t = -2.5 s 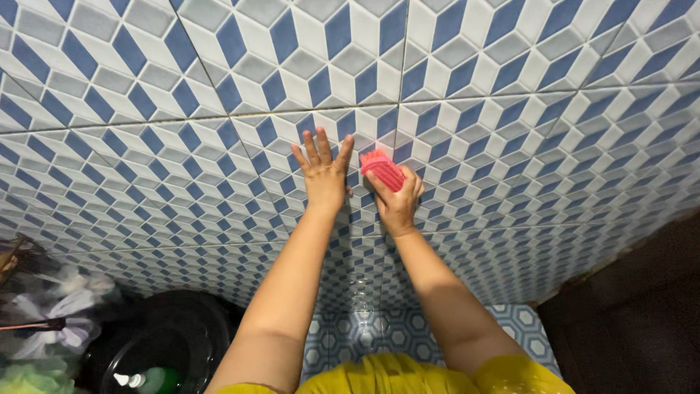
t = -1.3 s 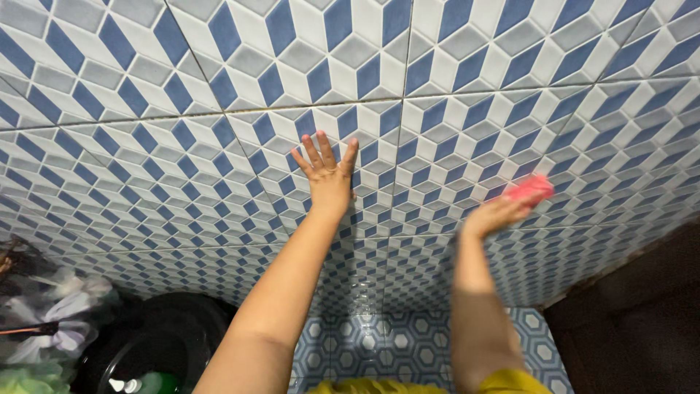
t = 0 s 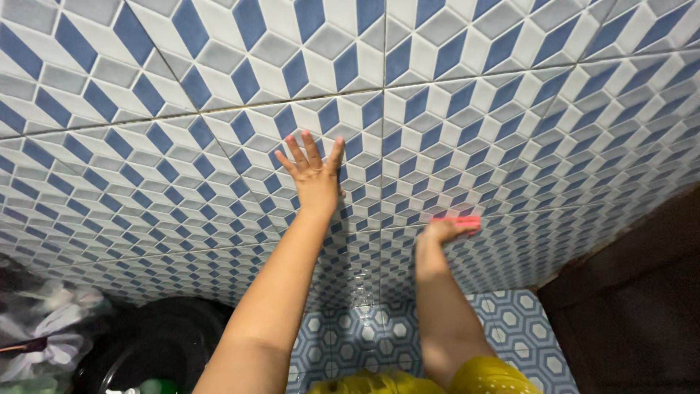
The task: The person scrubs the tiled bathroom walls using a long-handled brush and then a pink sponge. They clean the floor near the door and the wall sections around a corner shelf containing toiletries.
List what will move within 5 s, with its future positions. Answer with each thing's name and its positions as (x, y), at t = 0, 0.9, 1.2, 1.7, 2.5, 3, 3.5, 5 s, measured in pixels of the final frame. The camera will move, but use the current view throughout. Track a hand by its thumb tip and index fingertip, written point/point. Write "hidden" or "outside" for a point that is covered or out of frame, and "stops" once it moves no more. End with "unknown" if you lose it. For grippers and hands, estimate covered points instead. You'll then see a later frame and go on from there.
pink scrub brush: (457, 223) (459, 205) (557, 113) (550, 133) (576, 129) outside (616, 107) (588, 181)
left hand: (331, 171)/(342, 135) (329, 174)/(342, 136) (325, 171)/(343, 140) (447, 173)/(457, 126) (455, 147)/(487, 112) (450, 146)/(483, 114) (453, 148)/(484, 120) (457, 160)/(481, 124)
right hand: (456, 217)/(489, 217) (446, 204)/(475, 203) (539, 122)/(574, 108) (523, 153)/(552, 126) (568, 148)/(578, 122) outside (590, 130)/(618, 104) (566, 183)/(617, 177)

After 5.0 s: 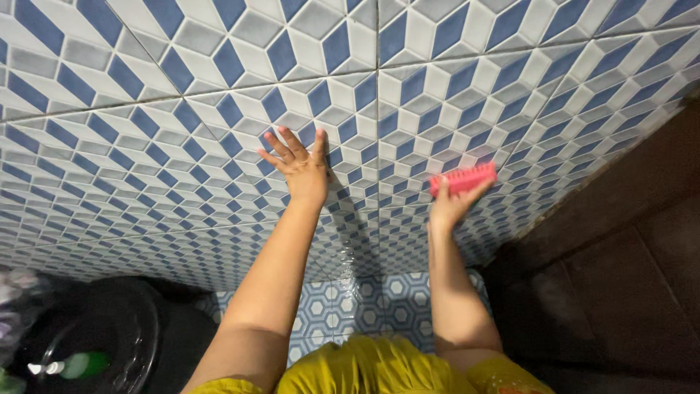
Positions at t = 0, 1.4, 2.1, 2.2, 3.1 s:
pink scrub brush: (463, 180) (491, 167) (616, 28) outside outside
left hand: (322, 159)/(322, 126) (319, 162)/(325, 133) (314, 161)/(329, 134) (312, 163)/(329, 134) (398, 40)/outside
right hand: (440, 181)/(491, 176) (480, 156)/(530, 159) (591, 38)/(657, 17) outside outside

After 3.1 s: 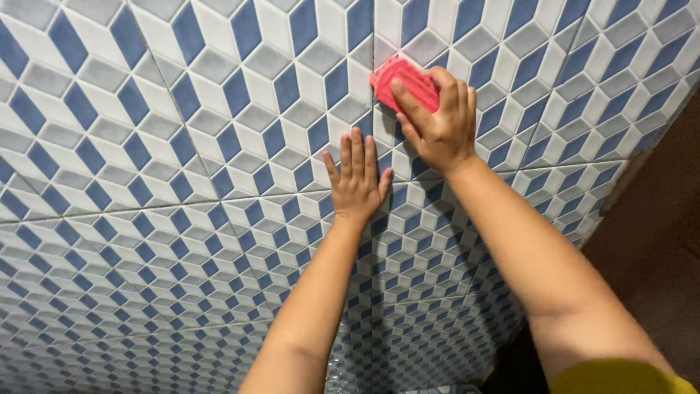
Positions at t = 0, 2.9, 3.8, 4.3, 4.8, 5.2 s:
pink scrub brush: (407, 89) hidden (623, 152) (590, 102) (546, 38) (689, 45)
left hand: (389, 167)/(367, 135) (410, 185)/(394, 156) (439, 194)/(431, 165) (439, 196)/(430, 167) stops
right hand: (407, 114)/(402, 82) outside (593, 156)/(660, 137) (557, 26)/outside (540, 48)/(562, 20) (666, 44)/(693, 30)

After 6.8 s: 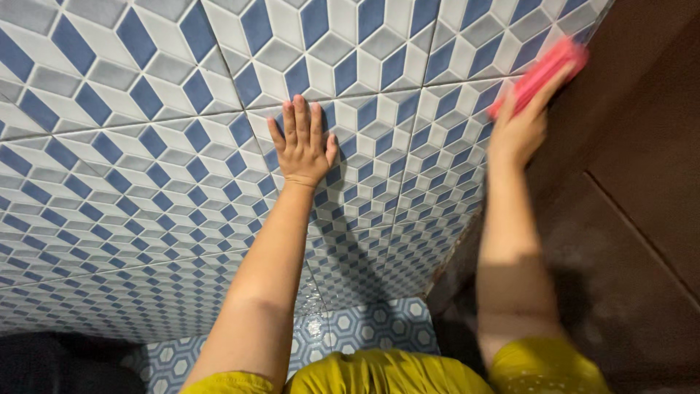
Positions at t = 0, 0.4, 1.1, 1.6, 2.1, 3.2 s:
pink scrub brush: (538, 79) (462, 136) (426, 191) (421, 211) (473, 126) (454, 210)
left hand: (331, 132)/(314, 102) (334, 137)/(319, 107) (334, 143)/(318, 113) (334, 143)/(317, 115) (334, 142)/(317, 114) (338, 148)/(324, 119)
right hand: (507, 98)/(563, 80) (436, 142)/(483, 131) (410, 185)/(455, 188) (404, 207)/(443, 213) (452, 137)/(512, 127) (461, 194)/(466, 199)

